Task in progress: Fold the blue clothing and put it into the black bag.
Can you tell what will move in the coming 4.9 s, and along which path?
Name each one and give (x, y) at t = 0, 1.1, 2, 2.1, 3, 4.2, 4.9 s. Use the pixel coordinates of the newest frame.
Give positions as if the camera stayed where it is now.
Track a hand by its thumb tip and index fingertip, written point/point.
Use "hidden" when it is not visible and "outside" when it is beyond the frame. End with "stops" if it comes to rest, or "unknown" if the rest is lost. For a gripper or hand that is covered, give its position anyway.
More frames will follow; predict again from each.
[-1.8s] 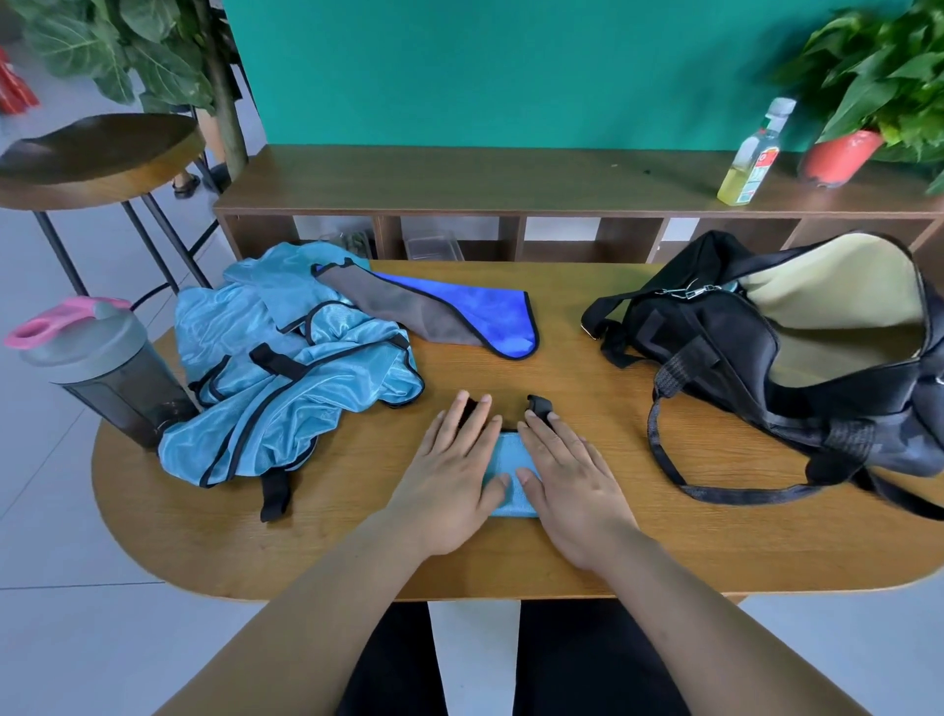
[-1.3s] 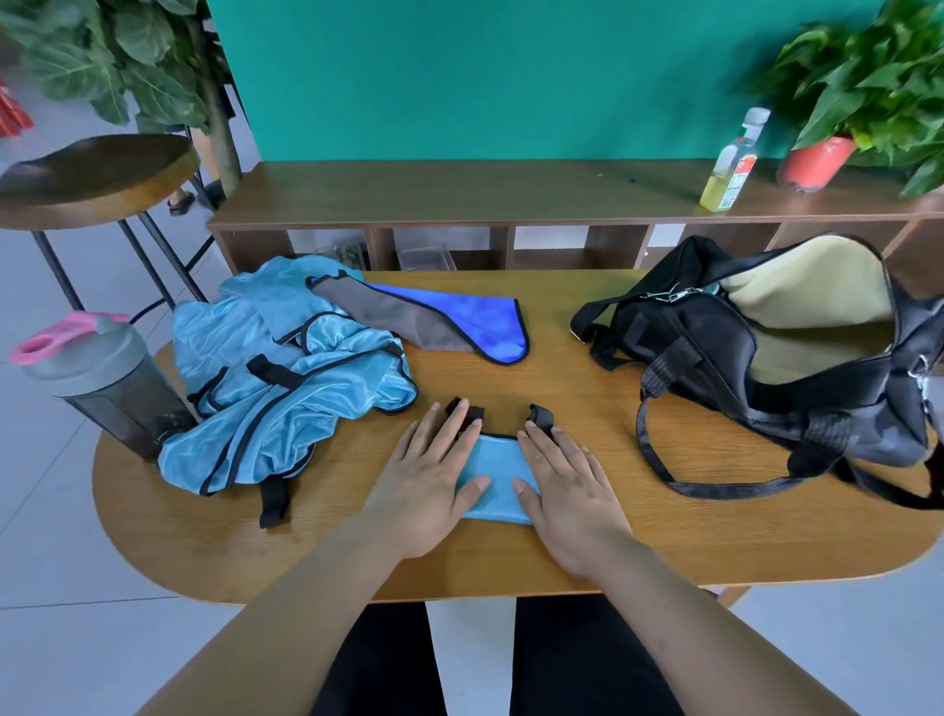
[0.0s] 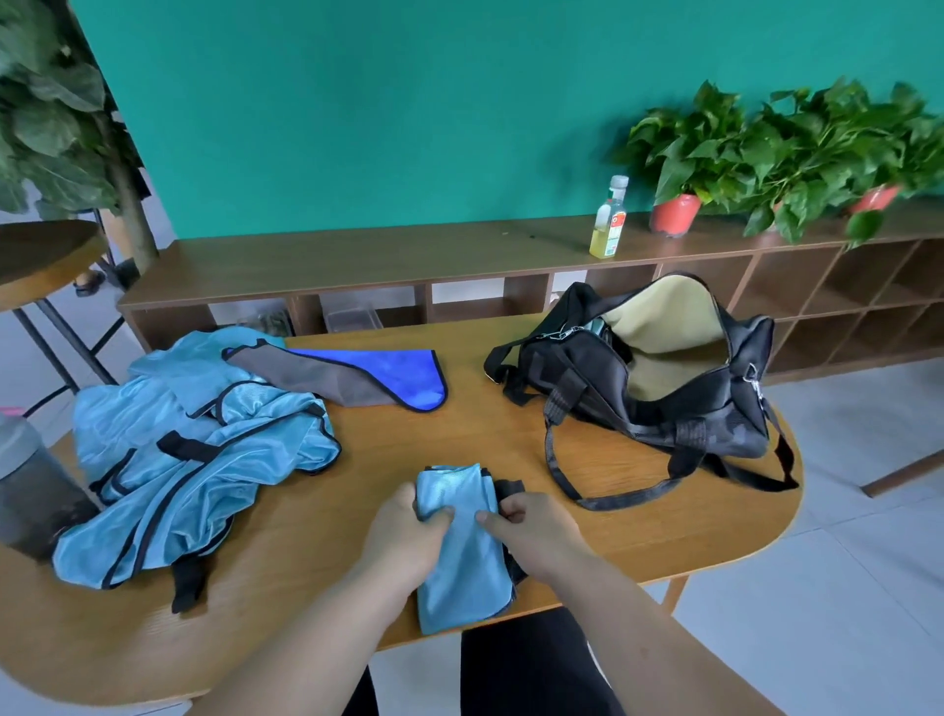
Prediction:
light blue sports vest with black trim: (463, 546) (661, 353) (595, 315) (593, 311) (596, 333) (595, 316) hidden
black duffel bag: (649, 372) (664, 387) (682, 356) (683, 354) (658, 347) (666, 373) (548, 399)
left hand: (449, 503)/(444, 498) (612, 318)/(616, 308) (594, 322)/(601, 272) (595, 323)/(601, 275) (596, 333)/(608, 283) (598, 329)/(580, 292) (362, 462)/(343, 414)
right hand: (479, 510)/(498, 532) (684, 344)/(675, 343) (595, 340)/(619, 321) (594, 331)/(612, 318) (573, 350)/(587, 338) (667, 343)/(664, 339) (393, 442)/(373, 406)

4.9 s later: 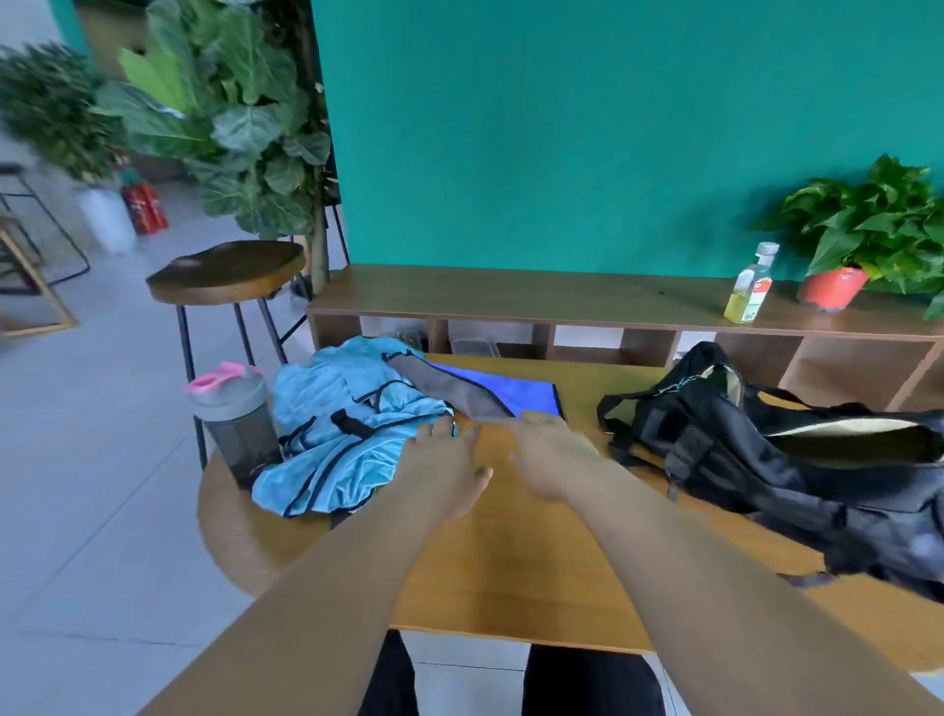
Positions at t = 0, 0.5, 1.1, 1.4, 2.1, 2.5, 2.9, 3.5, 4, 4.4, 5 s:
light blue sports vest with black trim: (351, 455) (395, 463) (479, 479) (471, 478) (491, 484) (496, 492) (507, 486) (525, 486) (544, 491) (526, 500) (530, 503)
left hand: (489, 466)/(477, 422) (405, 518)/(390, 486) (423, 520)/(425, 487) (387, 518)/(383, 495) (421, 542)/(427, 512) (447, 523)/(443, 487) (416, 503)/(420, 490) (494, 567)/(476, 537) (435, 500)/(434, 509) (392, 476)/(398, 482) (489, 532)/(468, 483)
right hand: (517, 455)/(503, 420) (460, 517)/(480, 464) (500, 529)/(505, 508) (554, 483)/(559, 500) (543, 540)/(530, 509) (506, 533)/(499, 471) (581, 497)/(583, 486) (505, 531)/(507, 488) (591, 541)/(572, 509) (622, 516)/(610, 501) (548, 525)/(550, 513)

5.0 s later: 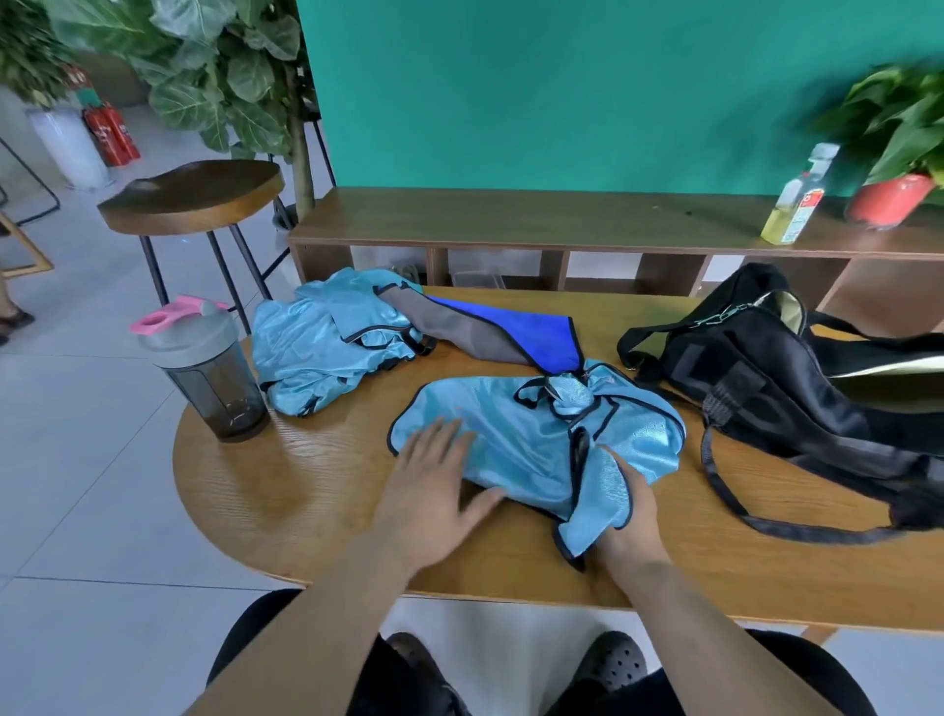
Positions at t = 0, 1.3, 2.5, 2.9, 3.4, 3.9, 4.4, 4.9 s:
light blue sports vest with black trim: (543, 443) (570, 442) (526, 501) (518, 501) (523, 503) (526, 505) (534, 371) (529, 228)
left hand: (506, 486)/(480, 429) (515, 514)/(485, 443) (401, 444)/(395, 431) (381, 434)/(389, 439) (382, 435)/(381, 430) (394, 452)/(399, 428) (363, 267)/(374, 256) (313, 14)/(327, 21)
right hand: (575, 476)/(576, 462) (555, 419)/(539, 423) (626, 459)/(627, 458) (650, 426)/(665, 472) (667, 464)/(659, 425) (662, 442)/(670, 441) (697, 269)/(698, 238) (786, 12)/(780, 5)

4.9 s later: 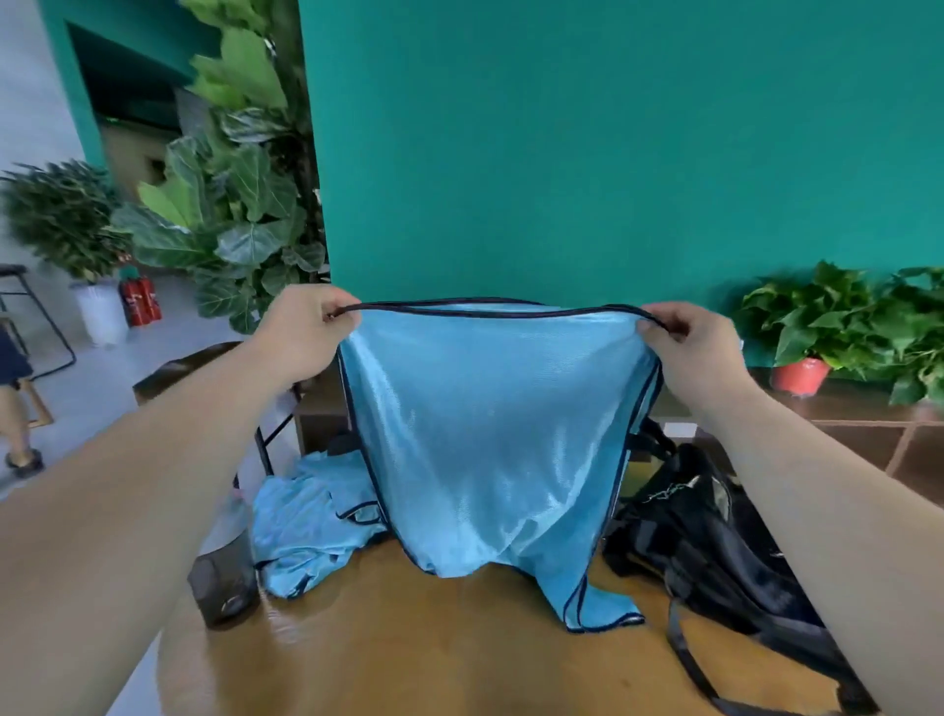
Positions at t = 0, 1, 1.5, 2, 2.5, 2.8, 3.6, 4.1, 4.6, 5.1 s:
light blue sports vest with black trim: (494, 443) (498, 506) (496, 502) (491, 405) (488, 417) (491, 433) (508, 482) (493, 646) (499, 661) (499, 693)
left hand: (350, 312)/(358, 312) (379, 414)/(379, 407) (370, 407)/(370, 410) (319, 237)/(325, 237) (338, 225)/(331, 248) (352, 255)/(348, 251) (345, 470)/(348, 470) (319, 654)/(329, 659) (336, 576)/(340, 589) (368, 671)/(384, 624)
right hand: (645, 317)/(642, 311) (634, 381)/(628, 387) (637, 380)/(645, 381) (677, 255)/(676, 279) (649, 254)/(660, 275) (648, 275)/(636, 285) (688, 459)/(681, 469) (677, 657)/(665, 665) (661, 568)/(653, 576) (630, 665)/(616, 613)

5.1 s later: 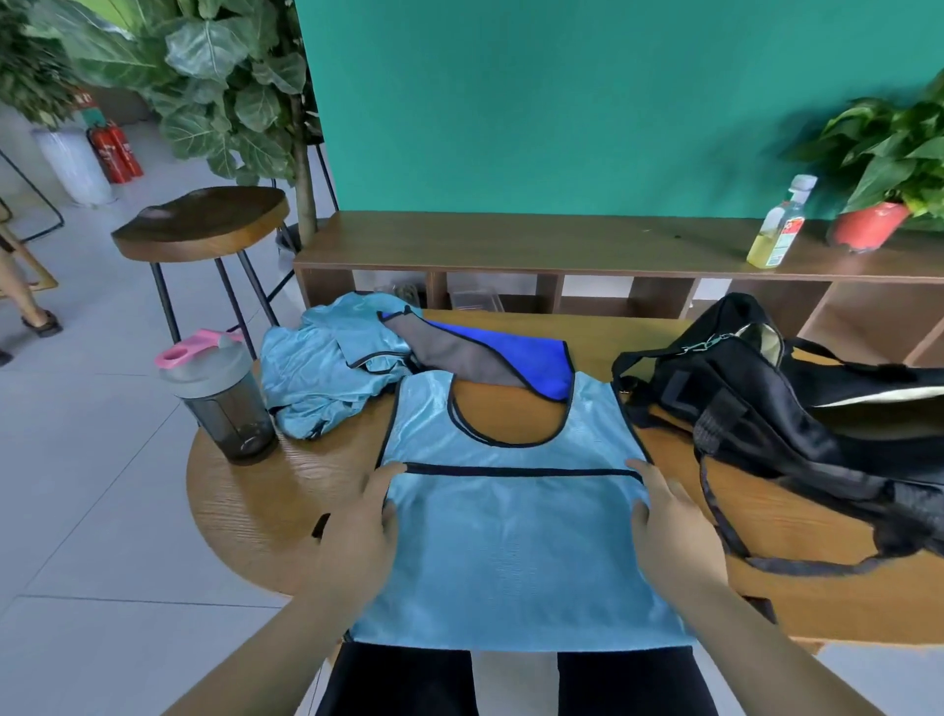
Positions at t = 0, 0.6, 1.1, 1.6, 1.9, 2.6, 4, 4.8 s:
light blue sports vest with black trim: (516, 524) (516, 538) (523, 533) (532, 533) (534, 534) (539, 545) (529, 534) (529, 536)
left hand: (388, 505)/(401, 465) (438, 428)/(436, 396) (476, 424)/(449, 385) (531, 421)/(516, 389) (620, 438)/(610, 406) (517, 472)/(512, 451) (390, 499)/(377, 500) (395, 495)/(387, 498)
right hand: (648, 504)/(637, 459) (642, 517)/(638, 466) (633, 520)/(632, 476) (628, 522)/(631, 475) (626, 524)/(629, 483) (632, 512)/(640, 465) (663, 481)/(665, 469) (665, 482)/(665, 470)

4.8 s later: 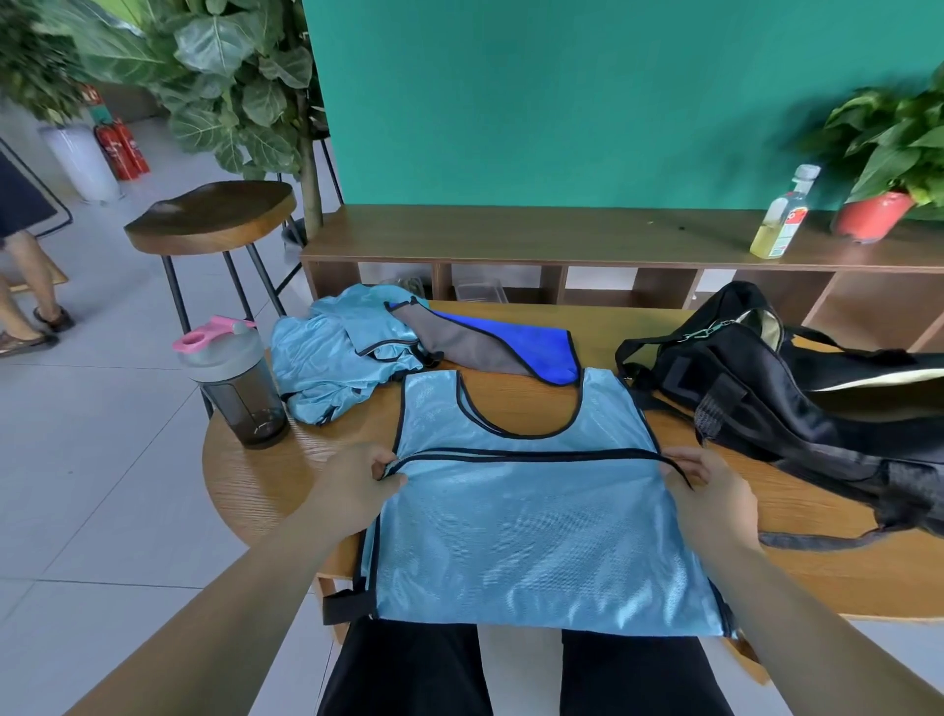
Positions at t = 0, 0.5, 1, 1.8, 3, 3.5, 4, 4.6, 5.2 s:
light blue sports vest with black trim: (534, 514) (538, 509) (540, 504) (526, 512) (526, 506) (522, 504) (525, 503) (524, 492) (517, 492)
left hand: (404, 475)/(397, 478) (388, 442)/(388, 456) (376, 418)/(382, 421) (378, 427)/(386, 408) (386, 412)/(403, 393) (394, 420)/(400, 404) (417, 429)/(429, 408) (477, 434)/(454, 397) (457, 514)/(436, 456)
right hand: (666, 463)/(666, 451) (682, 455)/(697, 441) (685, 433)/(685, 414) (675, 435)/(663, 415) (653, 409)/(642, 393) (646, 417)/(647, 408) (631, 409)/(631, 398) (578, 433)/(592, 400) (592, 509)/(610, 465)

